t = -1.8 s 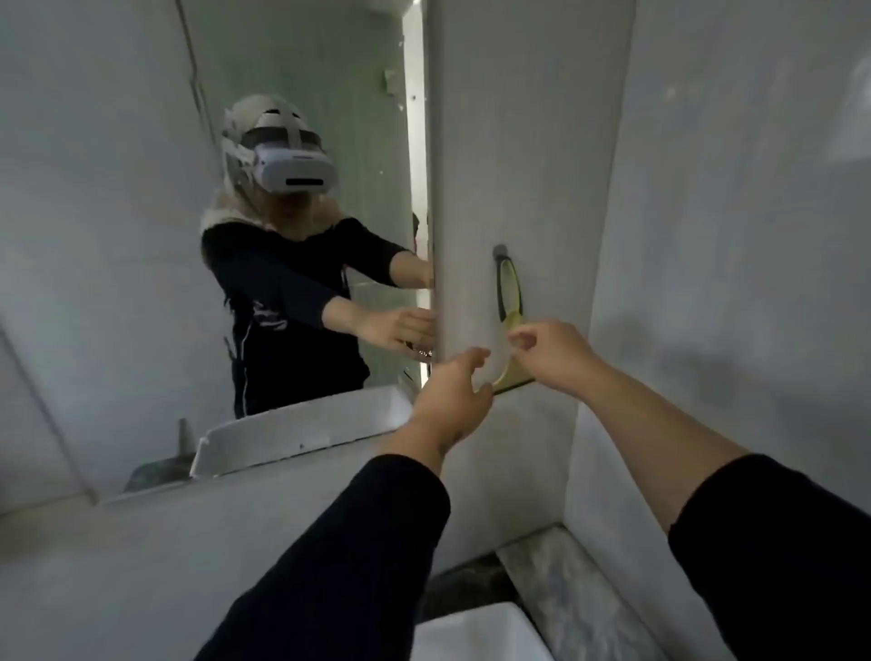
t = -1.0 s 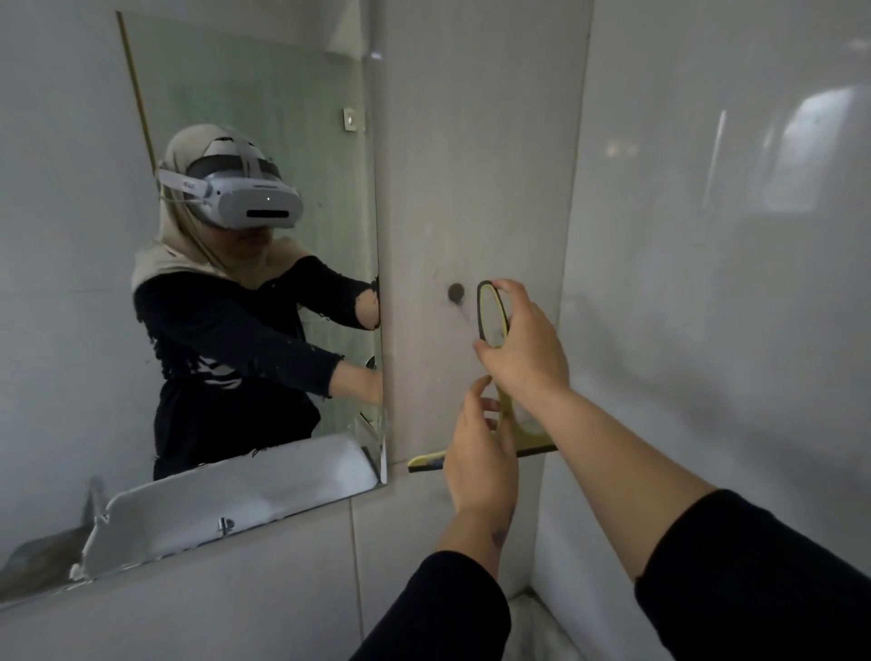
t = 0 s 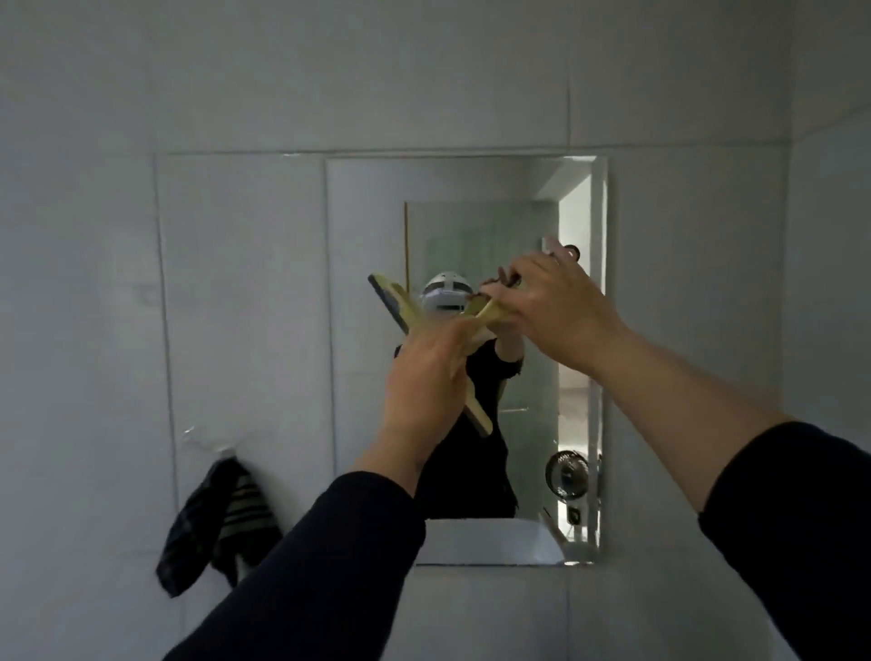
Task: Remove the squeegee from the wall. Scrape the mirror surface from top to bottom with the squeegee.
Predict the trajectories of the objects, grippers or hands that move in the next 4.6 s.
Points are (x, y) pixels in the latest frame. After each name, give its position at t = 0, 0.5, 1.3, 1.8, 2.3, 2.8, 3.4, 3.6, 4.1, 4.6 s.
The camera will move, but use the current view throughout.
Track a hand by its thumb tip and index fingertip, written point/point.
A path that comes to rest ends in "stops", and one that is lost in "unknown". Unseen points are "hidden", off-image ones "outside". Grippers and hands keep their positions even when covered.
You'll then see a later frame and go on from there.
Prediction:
yellow squeegee: (470, 328) (375, 162) (413, 177) (501, 183) (573, 194) (554, 237) (426, 269) (414, 274) (434, 289) (529, 296)
left hand: (456, 362)/(471, 323) (371, 335)/(348, 297) (409, 334)/(356, 292) (406, 336)/(355, 293) (409, 339)/(357, 295) (410, 339)/(357, 298) (376, 343)/(334, 305) (362, 341)/(321, 301) (395, 348)/(362, 307) (418, 361)/(382, 320)
right hand: (522, 328)/(498, 294) (429, 166)/(382, 136) (453, 177)/(419, 152) (552, 197)/(511, 163) (599, 217)/(585, 183) (550, 268)/(560, 231) (419, 299)/(434, 264) (412, 307)/(417, 268) (462, 308)/(435, 281) (563, 318)/(529, 288)

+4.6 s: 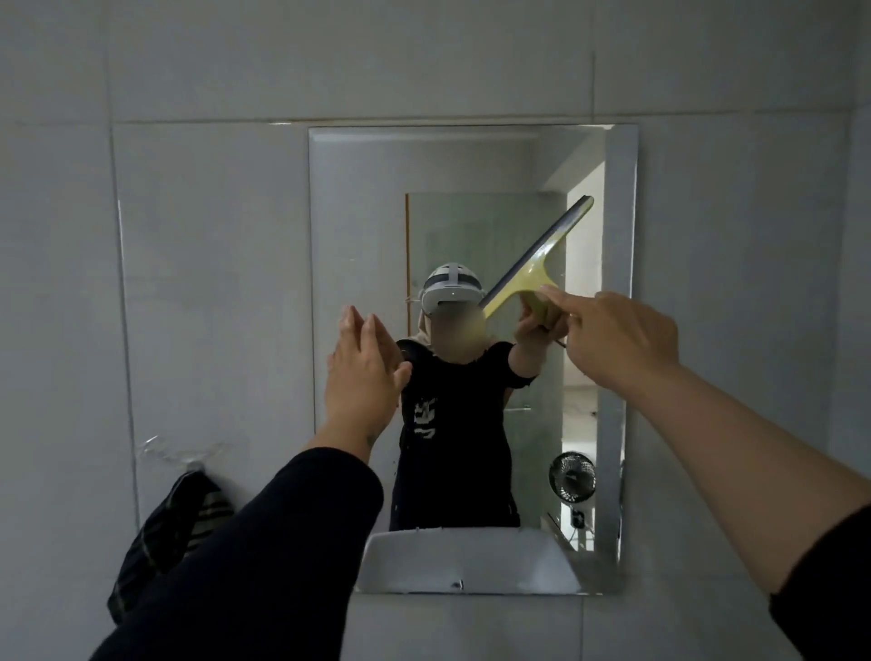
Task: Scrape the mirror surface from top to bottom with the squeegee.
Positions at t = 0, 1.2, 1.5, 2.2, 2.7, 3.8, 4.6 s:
yellow squeegee: (540, 284) (500, 357) (426, 368) (446, 385) (527, 385) (473, 478) (403, 536)
left hand: (409, 360)/(368, 312) (369, 345)/(349, 311) (339, 347)/(326, 316) (380, 396)/(364, 345) (397, 411)/(379, 351) (384, 400)/(372, 352) (365, 478)/(360, 422)
right hand: (581, 310)/(540, 275) (485, 394)/(502, 352) (414, 406)/(427, 362) (490, 413)/(443, 378) (559, 399)/(523, 375) (468, 517)/(471, 474) (436, 580)/(404, 521)

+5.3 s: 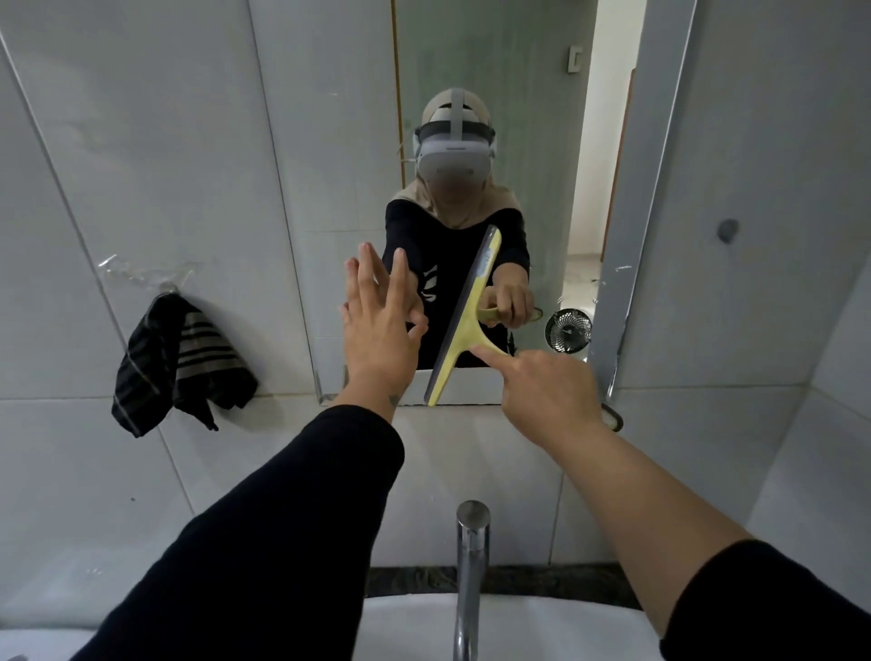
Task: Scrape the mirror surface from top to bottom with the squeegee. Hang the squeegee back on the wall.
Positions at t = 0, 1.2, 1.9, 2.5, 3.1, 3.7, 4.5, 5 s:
yellow squeegee: (475, 339) (583, 378) (586, 445) (729, 466) (747, 370) (739, 338) (721, 340) (709, 340)
left hand: (416, 321)/(396, 248) (417, 323)/(395, 252) (424, 319)/(397, 250) (662, 466)/(688, 410) (653, 405)/(715, 340) (711, 408)/(720, 329) (660, 392)/(674, 361) (334, 347)/(348, 332)
right hand: (520, 363)/(470, 325) (587, 414)/(570, 374) (593, 470)/(575, 431) (738, 475)/(722, 446) (792, 252)/outside (711, 275)/(765, 200) (700, 317)/(711, 273) (375, 327)/(376, 306)

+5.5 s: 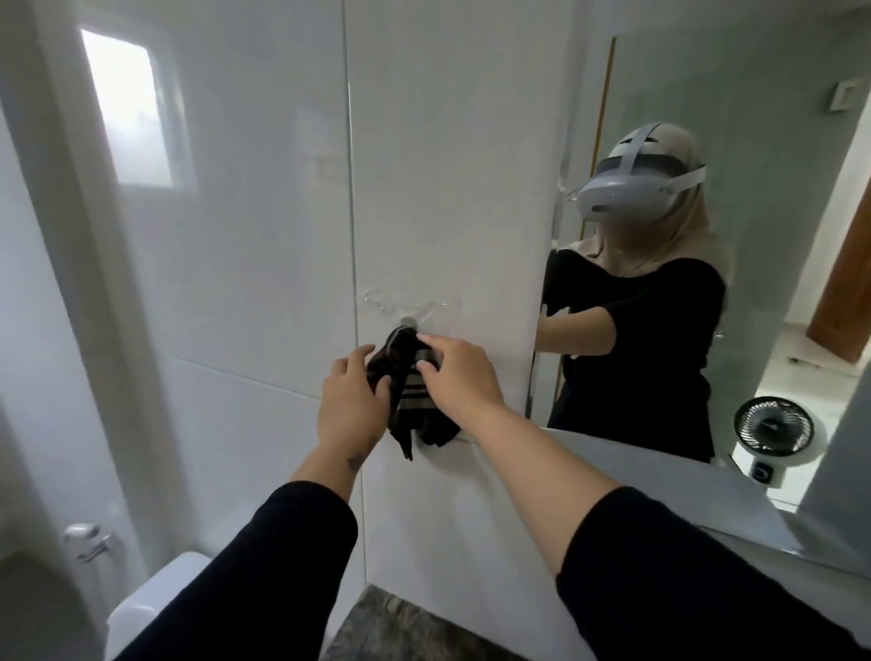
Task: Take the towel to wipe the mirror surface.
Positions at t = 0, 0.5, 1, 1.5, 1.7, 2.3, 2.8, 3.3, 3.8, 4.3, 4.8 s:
dark striped towel: (408, 388) (419, 363) (613, 199) outside outside outside outside outside outside (622, 101) (852, 159)
left hand: (385, 373)/(372, 346) (392, 335)/(397, 316) (605, 104)/(636, 66) (645, 157)/(582, 77) (648, 190)/(577, 91) (656, 199)/(589, 82) (660, 200)/(590, 79) (657, 209)/(584, 85) (654, 202)/(585, 83) (607, 230)/(555, 151) (622, 275)/(579, 194)
right hand: (421, 360)/(417, 330) (441, 326)/(421, 288) (657, 109)/(687, 40) outside outside outside outside outside outside (589, 107)/(582, 53) (803, 136)/(826, 62)

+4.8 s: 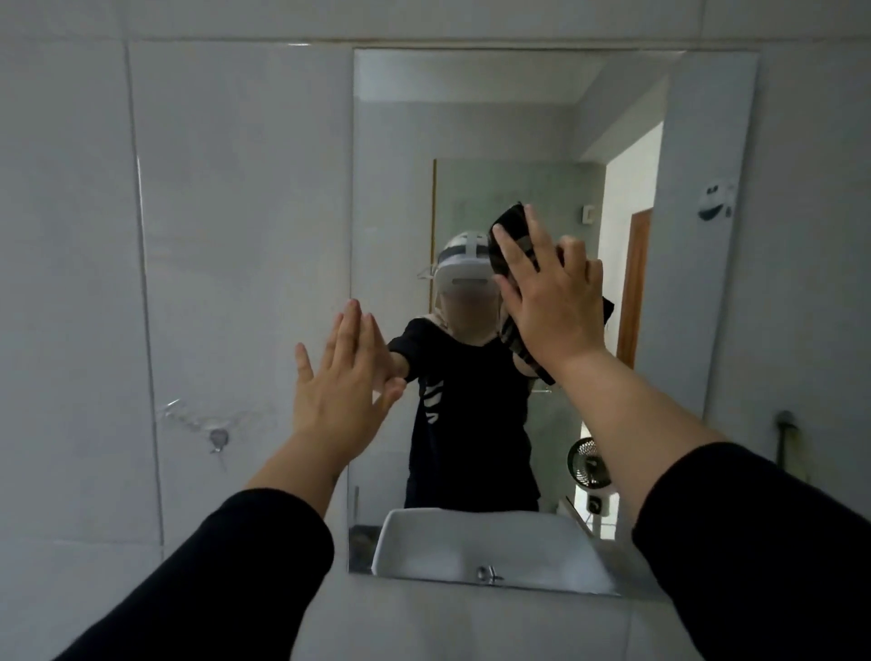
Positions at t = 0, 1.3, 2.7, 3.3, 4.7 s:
dark striped towel: (533, 289) (493, 323) (627, 436) (590, 514) (590, 586)
left hand: (405, 376)/(363, 310) (391, 377)/(358, 313) (373, 454)/(360, 380) (374, 446)/(355, 380) (403, 588)/(373, 516)
right hand: (503, 274)/(506, 228) (463, 312)/(473, 270) (606, 408)/(614, 372) (577, 488)/(591, 455) (560, 579)/(557, 537)

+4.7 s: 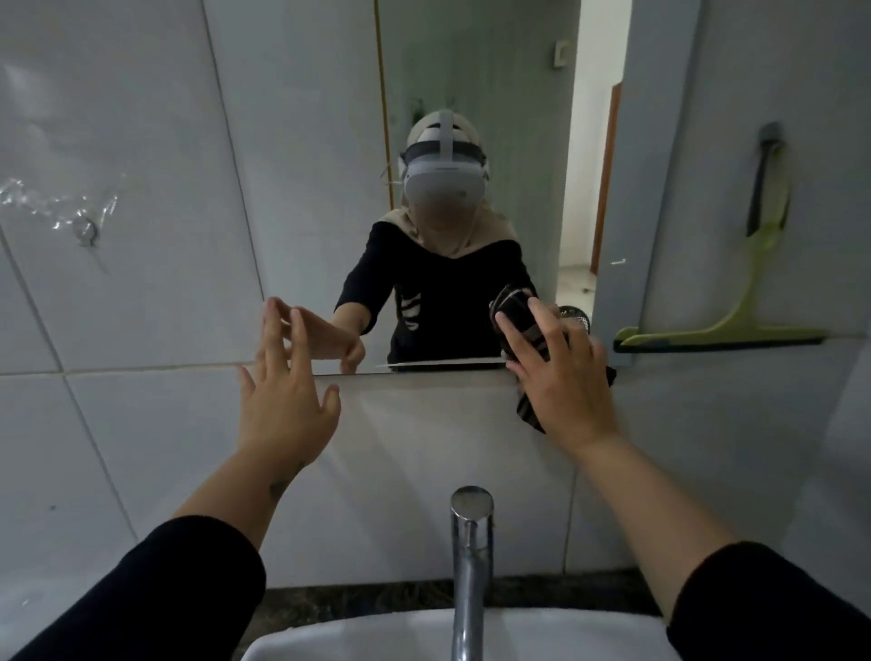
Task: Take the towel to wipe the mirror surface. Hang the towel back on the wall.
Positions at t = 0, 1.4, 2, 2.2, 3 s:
dark striped towel: (542, 354) (394, 378) (83, 348) (14, 320) (90, 323)
left hand: (341, 381)/(293, 305) (260, 414)/(233, 347) (11, 271)/(39, 273) outside (51, 275)/(64, 254)
right hand: (511, 356)/(505, 309) (378, 391)/(332, 383) (70, 320)/(21, 251) outside (74, 249)/(89, 235)

